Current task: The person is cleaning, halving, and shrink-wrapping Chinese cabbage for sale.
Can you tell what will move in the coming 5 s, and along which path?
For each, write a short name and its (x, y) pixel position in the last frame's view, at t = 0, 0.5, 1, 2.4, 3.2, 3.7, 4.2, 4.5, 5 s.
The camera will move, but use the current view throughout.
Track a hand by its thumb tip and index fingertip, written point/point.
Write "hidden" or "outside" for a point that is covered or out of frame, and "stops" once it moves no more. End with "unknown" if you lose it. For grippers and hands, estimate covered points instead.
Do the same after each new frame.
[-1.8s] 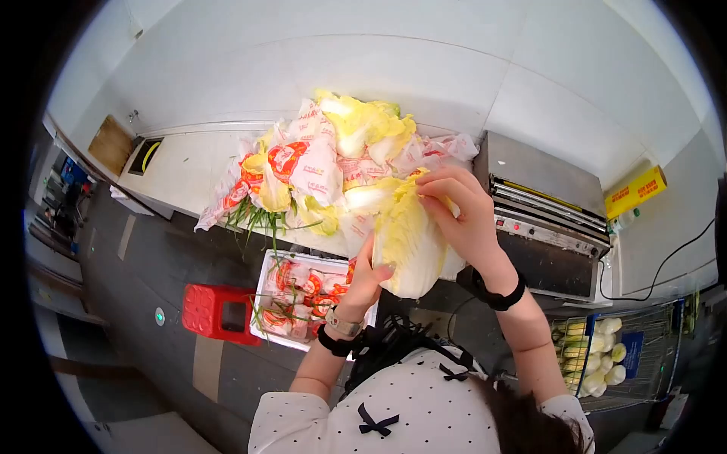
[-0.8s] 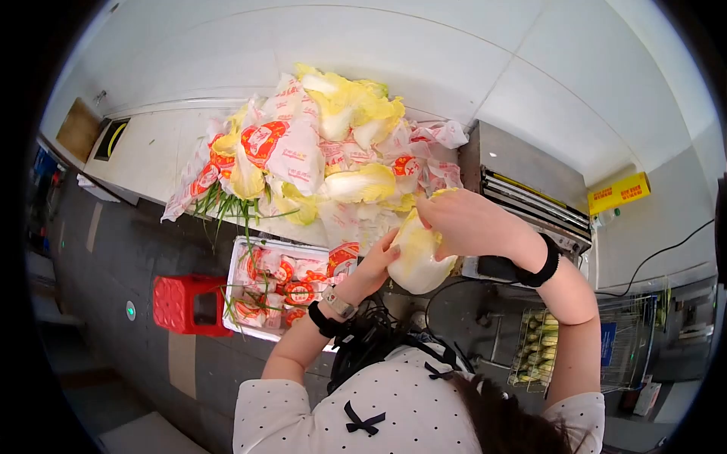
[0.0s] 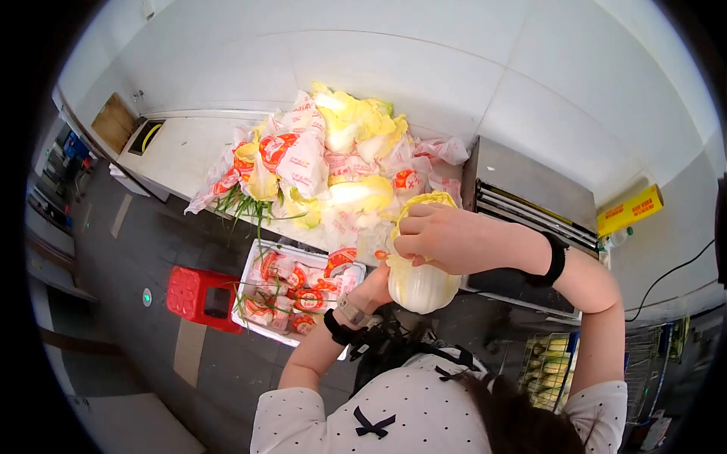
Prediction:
Chinese cabbage head: (424, 254) (422, 258) (396, 245) (279, 205) (321, 215) (328, 215) (337, 216) (342, 231) (356, 212)
left hand: (394, 245)/(421, 244) (393, 261)/(413, 253) (369, 250)/(387, 241) (243, 231)/(272, 196) (294, 220)/(324, 197) (308, 231)/(323, 196) (319, 264)/(336, 209) (329, 276)/(335, 215) (351, 238)/(329, 201)
right hand: (420, 260)/(418, 253) (443, 272)/(432, 264) (433, 269)/(427, 263) (306, 197)/(303, 176) (385, 251)/(394, 192) (394, 263)/(395, 205) (359, 259)/(390, 193) (357, 246)/(377, 188) (367, 224)/(392, 182)

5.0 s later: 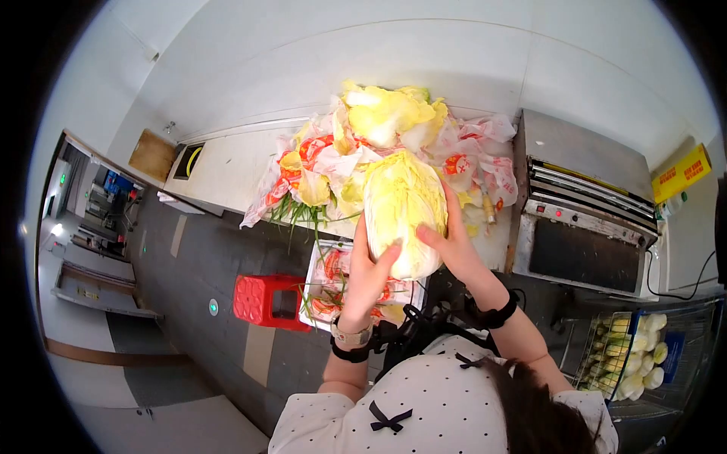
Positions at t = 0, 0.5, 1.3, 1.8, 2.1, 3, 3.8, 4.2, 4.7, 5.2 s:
Chinese cabbage head: (403, 216) (418, 216) (400, 218) (384, 217) (386, 216) (380, 216) (431, 211) (404, 213) (410, 225) (413, 225)
left hand: (401, 243)/(375, 206) (383, 242)/(370, 213) (383, 257)/(395, 226) (383, 263)/(377, 219) (383, 258)/(378, 221) (372, 259)/(373, 222) (376, 234)/(416, 214) (381, 266)/(393, 226) (402, 279)/(391, 226) (405, 277)/(392, 219)
right hand: (415, 227)/(437, 178) (436, 219)/(445, 184) (447, 228)/(462, 186) (415, 240)/(426, 218) (413, 252)/(418, 244) (400, 271)/(441, 197) (475, 241)/(444, 200) (458, 217)/(466, 167) (432, 180)/(434, 170) (439, 180)/(445, 170)

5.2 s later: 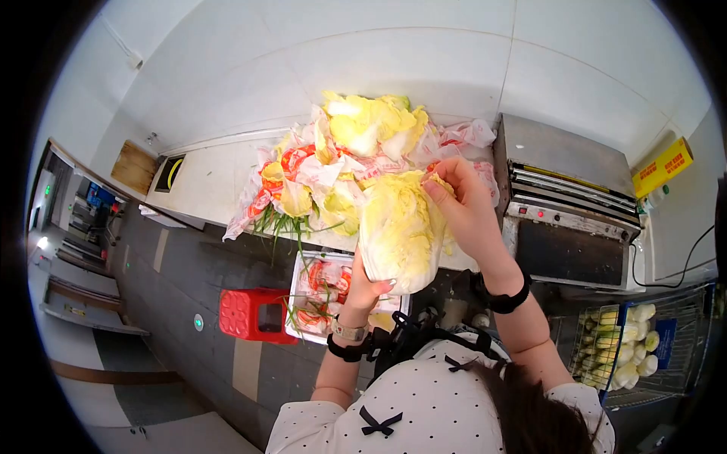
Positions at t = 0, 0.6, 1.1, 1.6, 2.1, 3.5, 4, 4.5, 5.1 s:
Chinese cabbage head: (400, 232) (388, 218) (383, 218) (428, 208) (475, 210) (488, 242) (478, 257) (463, 265) (459, 265)
yellow outer cabbage leaf: hidden hidden hidden hidden (491, 209) (516, 227) (505, 240) (494, 255) (487, 254)
left hand: (394, 283)/(378, 226) (409, 263)/(351, 215) (408, 265)/(337, 224) (429, 261)/(396, 207) (469, 257)/(437, 201) (464, 234)/(491, 226) (452, 247)/(476, 238) (436, 263)/(452, 256) (434, 262)/(449, 253)
right hand: (425, 186)/(430, 176) (408, 200)/(415, 180) (406, 219)/(423, 212) (447, 219)/(462, 191) (495, 213)/(509, 193) (545, 255)/(546, 221) (532, 264)/(522, 249) (523, 271)/(507, 259) (501, 256)/(506, 255)

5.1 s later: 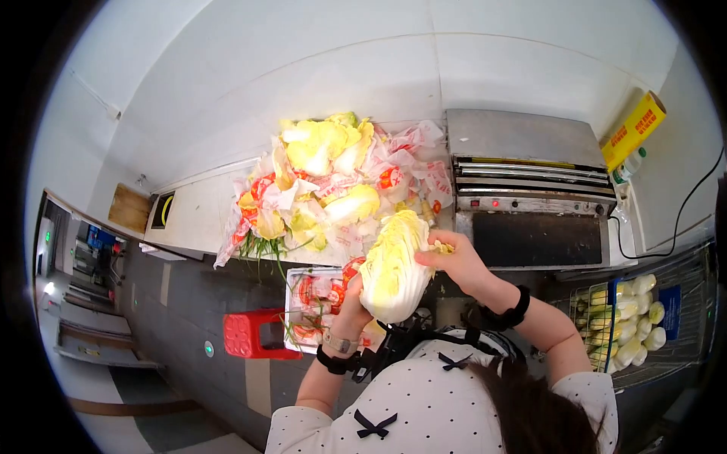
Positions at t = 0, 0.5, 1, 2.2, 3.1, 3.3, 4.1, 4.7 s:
Chinese cabbage head: (396, 267) (361, 244) (281, 245) (320, 249) (337, 236) (338, 232) (339, 232) (341, 242)
yellow outer cabbage leaf: (433, 252) (398, 313) (410, 273) (315, 149) stops
left hand: (369, 266)/(387, 257) (337, 257)/(370, 248) (263, 261)/(280, 239) (310, 263)/(315, 244) (306, 249)/(332, 235) (291, 253)/(325, 234) (332, 277)/(327, 239) (331, 280)/(327, 245)
right hand: (416, 255)/(425, 253) (400, 327)/(414, 325) (391, 288)/(401, 282) (318, 205)/(322, 200) (334, 248)/(349, 216) (337, 238)/(352, 214) (346, 215)/(359, 188) (352, 210)/(353, 195)

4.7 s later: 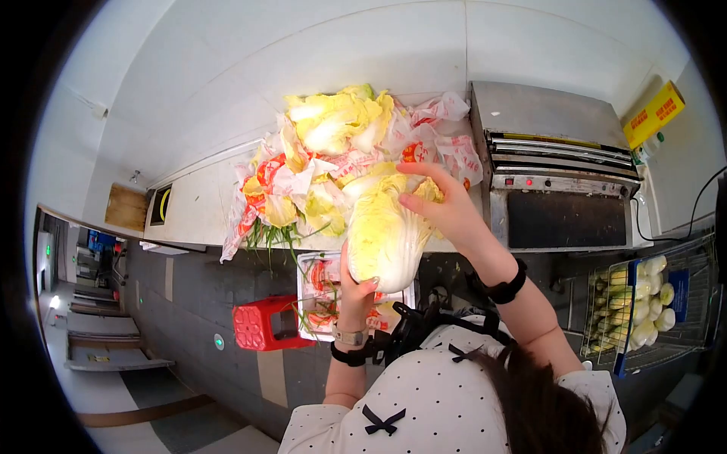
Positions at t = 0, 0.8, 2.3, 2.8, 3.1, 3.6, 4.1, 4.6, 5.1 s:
Chinese cabbage head: (386, 233) (388, 237) (345, 210) (290, 245) (274, 266) (284, 253) (326, 249) (329, 252) (341, 254)
yellow outer cabbage leaf: hidden (411, 229) (418, 319) (383, 263) (281, 138) (278, 155) stops
left hand: (376, 279)/(361, 235) (373, 279)/(369, 238) (328, 252)/(341, 221) (282, 302)/(287, 259) (258, 314)/(277, 271) (270, 290)/(290, 254) (322, 295)/(319, 254) (299, 290)/(322, 252) (309, 271)/(353, 244)
right hand: (404, 195)/(402, 177) (413, 220)/(413, 208) (421, 339)/(415, 326) (372, 240)/(369, 235) (319, 131)/(313, 150) (304, 259)/(304, 218) (338, 213)/(333, 187) (358, 208)/(349, 181) (353, 250)/(347, 212)

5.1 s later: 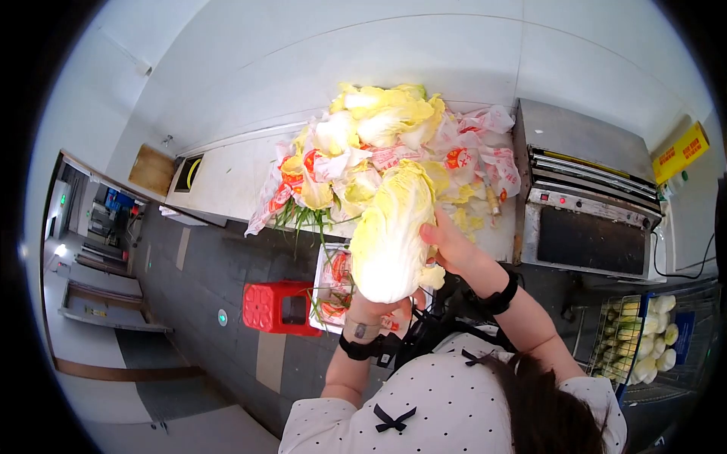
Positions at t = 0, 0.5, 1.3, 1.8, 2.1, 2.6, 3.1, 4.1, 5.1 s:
Chinese cabbage head: (393, 233) (402, 231) (403, 243) (395, 256) (397, 259) (374, 233) (402, 223) (339, 252) (449, 197)
left hand: (358, 245)/(402, 228) (360, 255)/(393, 232) (352, 256)/(398, 230) (352, 262)/(385, 241) (355, 259)/(387, 241) (357, 251)/(393, 235) (339, 241)/(376, 217) (330, 258)/(371, 251) (392, 236)/(398, 203)
right hand: (414, 225)/(404, 194) (409, 226)/(412, 192) (437, 254)/(421, 171) (428, 251)/(428, 241) (436, 256)/(428, 244) (405, 271)/(412, 226) (436, 243)/(437, 221) (372, 164)/(372, 145) (491, 216)/(457, 200)

